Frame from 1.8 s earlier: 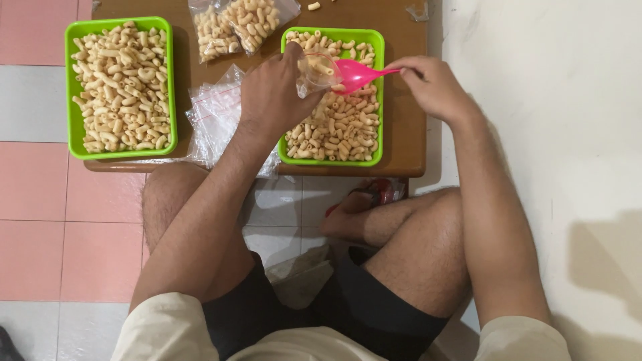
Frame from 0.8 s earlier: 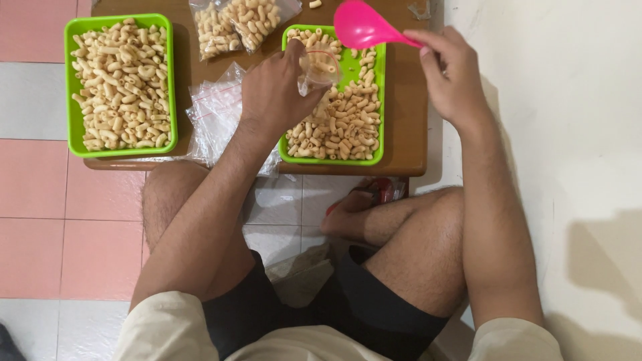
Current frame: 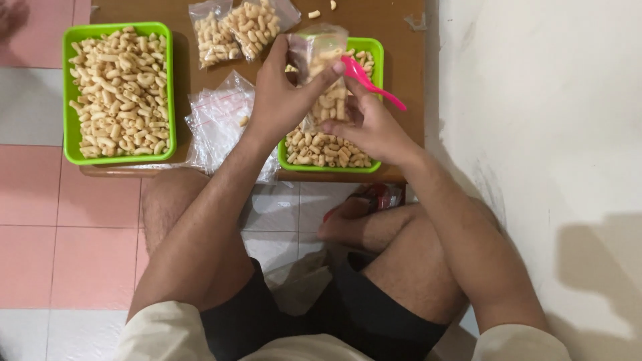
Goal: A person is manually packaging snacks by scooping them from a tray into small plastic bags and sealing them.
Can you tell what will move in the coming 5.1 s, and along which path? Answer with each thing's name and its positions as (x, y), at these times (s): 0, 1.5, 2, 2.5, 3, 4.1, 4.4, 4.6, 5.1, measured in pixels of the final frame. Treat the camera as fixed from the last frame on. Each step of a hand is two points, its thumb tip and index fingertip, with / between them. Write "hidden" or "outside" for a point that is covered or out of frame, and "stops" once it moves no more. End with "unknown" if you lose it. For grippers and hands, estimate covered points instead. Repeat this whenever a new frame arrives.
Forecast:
small clear zip bag: (323, 76) (336, 83) (336, 89) (338, 100) (340, 102) (341, 101) (344, 106) stops
left hand: (341, 66)/(312, 57) (333, 71)/(314, 84) (334, 76)/(329, 69) (344, 92)/(333, 85) (343, 91)/(340, 84) (337, 93)/(326, 74) (339, 103)/(331, 79) (334, 109)/(326, 79) (335, 111)/(328, 84)
right hand: (319, 127)/(329, 77) (347, 85)/(334, 85) (345, 83)/(341, 92) (343, 75)/(345, 92) (345, 87)/(344, 90) (345, 87)/(352, 81) (349, 82)/(353, 90) (350, 81)/(352, 88) (341, 91)/(345, 93)

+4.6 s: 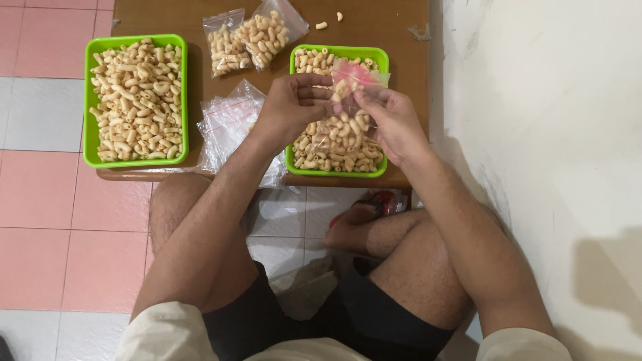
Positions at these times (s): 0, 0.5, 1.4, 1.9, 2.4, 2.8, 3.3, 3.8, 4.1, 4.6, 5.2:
small clear zip bag: (350, 112) (351, 114) (345, 118) (350, 122) (351, 128) (356, 131) (349, 110) (345, 111) (344, 114) (342, 97) (342, 101)
left hand: (341, 114)/(333, 86) (341, 117)/(335, 91) (332, 95)/(326, 101) (329, 89)/(331, 99) (338, 88)/(334, 97) (340, 84)/(335, 95) (334, 83)/(333, 85) (339, 94)/(344, 97) (340, 95)/(346, 97) (321, 71)/(322, 75) (343, 92)/(339, 61)
right hand: (356, 89)/(358, 95) (348, 98)/(351, 100) (344, 92)/(342, 102) (349, 92)/(348, 108) (353, 93)/(348, 101) (351, 91)/(347, 103) (361, 85)/(357, 84) (349, 97)/(348, 90) (349, 97)/(351, 96) (371, 78)/(377, 76) (368, 84)/(369, 86)

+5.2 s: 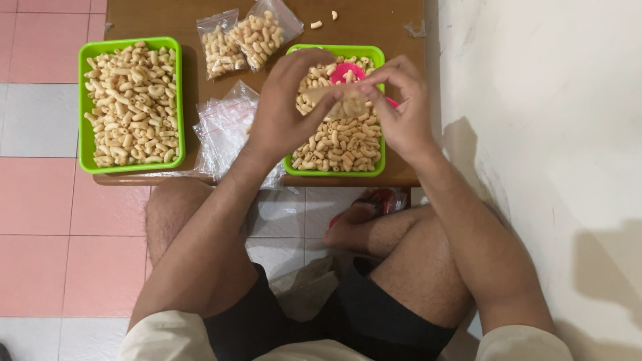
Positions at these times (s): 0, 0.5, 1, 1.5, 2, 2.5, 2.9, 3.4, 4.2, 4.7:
small clear zip bag: (338, 101) (337, 108) (339, 112) (340, 113) (338, 107) (346, 94) (348, 91) (346, 108) (347, 111) (318, 117)
left hand: (339, 92)/(334, 61) (336, 91)/(338, 88) (338, 96)/(338, 94) (344, 96)/(342, 93) (340, 91)/(337, 87) (319, 75)/(319, 75) (319, 79)/(318, 81) (330, 97)/(330, 97) (337, 96)/(338, 97) (310, 105)/(309, 92)
right hand: (364, 83)/(366, 85) (351, 88)/(353, 85) (349, 90)/(347, 91) (350, 92)/(347, 94) (355, 89)/(355, 87) (374, 76)/(375, 74) (382, 70)/(383, 69) (364, 86)/(362, 81) (364, 84)/(362, 84) (333, 100)/(334, 101)

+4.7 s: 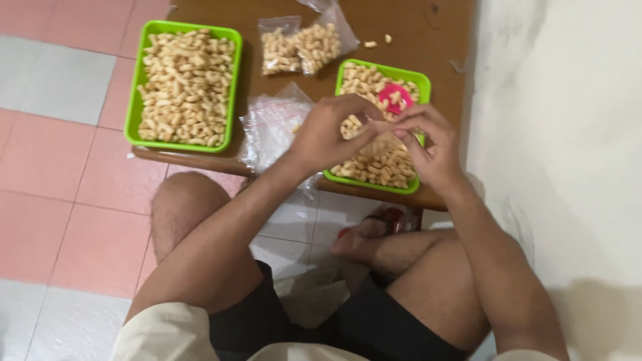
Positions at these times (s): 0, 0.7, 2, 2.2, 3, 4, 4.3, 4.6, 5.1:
small clear zip bag: (379, 141) (271, 115) (275, 134) (276, 128) hidden (288, 114) (289, 121) stops
small clear zip bag: hidden hidden hidden hidden (355, 93) (392, 103) (393, 123) (393, 102) (377, 105)
left hand: (378, 130)/(381, 119) (274, 80)/(275, 81) (297, 95)/(283, 85) (293, 95)/(277, 86) (321, 117)/(324, 98) (312, 161)/(309, 145) (366, 148)/(360, 98) (369, 121)/(371, 117) (382, 152)/(385, 142)
right hand: (394, 129)/(393, 129) (299, 110)/(296, 98) (308, 160)/(293, 158) (310, 157)/(294, 146) (396, 90)/(381, 91) (432, 101)/(418, 101) (437, 113)/(428, 112) (435, 117)/(450, 98) (388, 142)/(394, 117)

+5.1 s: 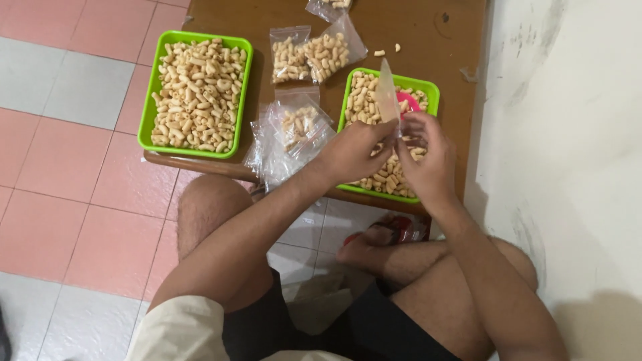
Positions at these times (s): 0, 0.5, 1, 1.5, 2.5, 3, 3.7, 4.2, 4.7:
small clear zip bag: (388, 100) (396, 99) (386, 111) (381, 111) (422, 121) (397, 111) (383, 141) (359, 125) (359, 124)
left hand: (392, 151)/(395, 139) (385, 144)/(395, 132) (394, 142)/(382, 133) (382, 135)/(366, 137) (375, 93)/(379, 101) (358, 68)/(354, 86) (387, 165)/(392, 110) (367, 152)/(358, 104) (368, 145)/(353, 103)
right hand: (399, 140)/(407, 114) (387, 146)/(399, 117) (402, 144)/(411, 116) (406, 133)/(393, 130) (427, 147)/(458, 107) (411, 143)/(437, 108) (402, 138)/(391, 136) (428, 133)/(428, 120) (440, 131)/(430, 123)

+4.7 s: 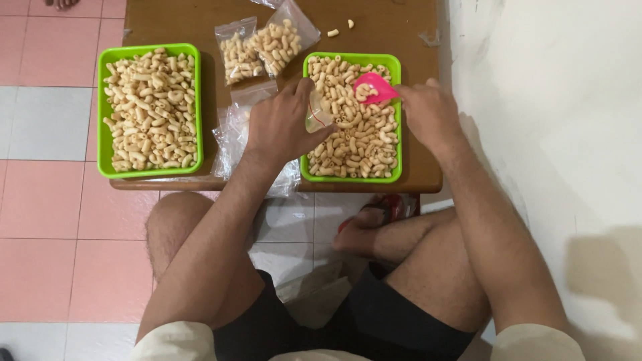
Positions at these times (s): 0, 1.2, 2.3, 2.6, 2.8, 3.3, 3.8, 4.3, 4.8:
pink plastic scoop: (378, 90) (390, 61) (382, 82) (369, 70) (386, 56) (373, 82) (382, 79) (389, 101) (394, 93)
small clear zip bag: (318, 113) (330, 101) (328, 103) (329, 103) (331, 101) (326, 100) (321, 104) (326, 103) (326, 105)
left hand: (332, 133)/(308, 93) (361, 109)/(332, 80) (353, 116)/(324, 85) (359, 116)/(328, 89) (360, 113)/(331, 85) (354, 109)/(325, 84) (350, 116)/(318, 87) (351, 113)/(324, 88) (350, 121)/(327, 90)
right hand: (405, 105)/(394, 98) (416, 90)/(416, 65) (415, 97)/(401, 87) (407, 100)/(400, 72) (421, 89)/(417, 64) (399, 93)/(385, 79) (415, 94)/(404, 76) (422, 105)/(404, 98) (428, 102)/(415, 96)

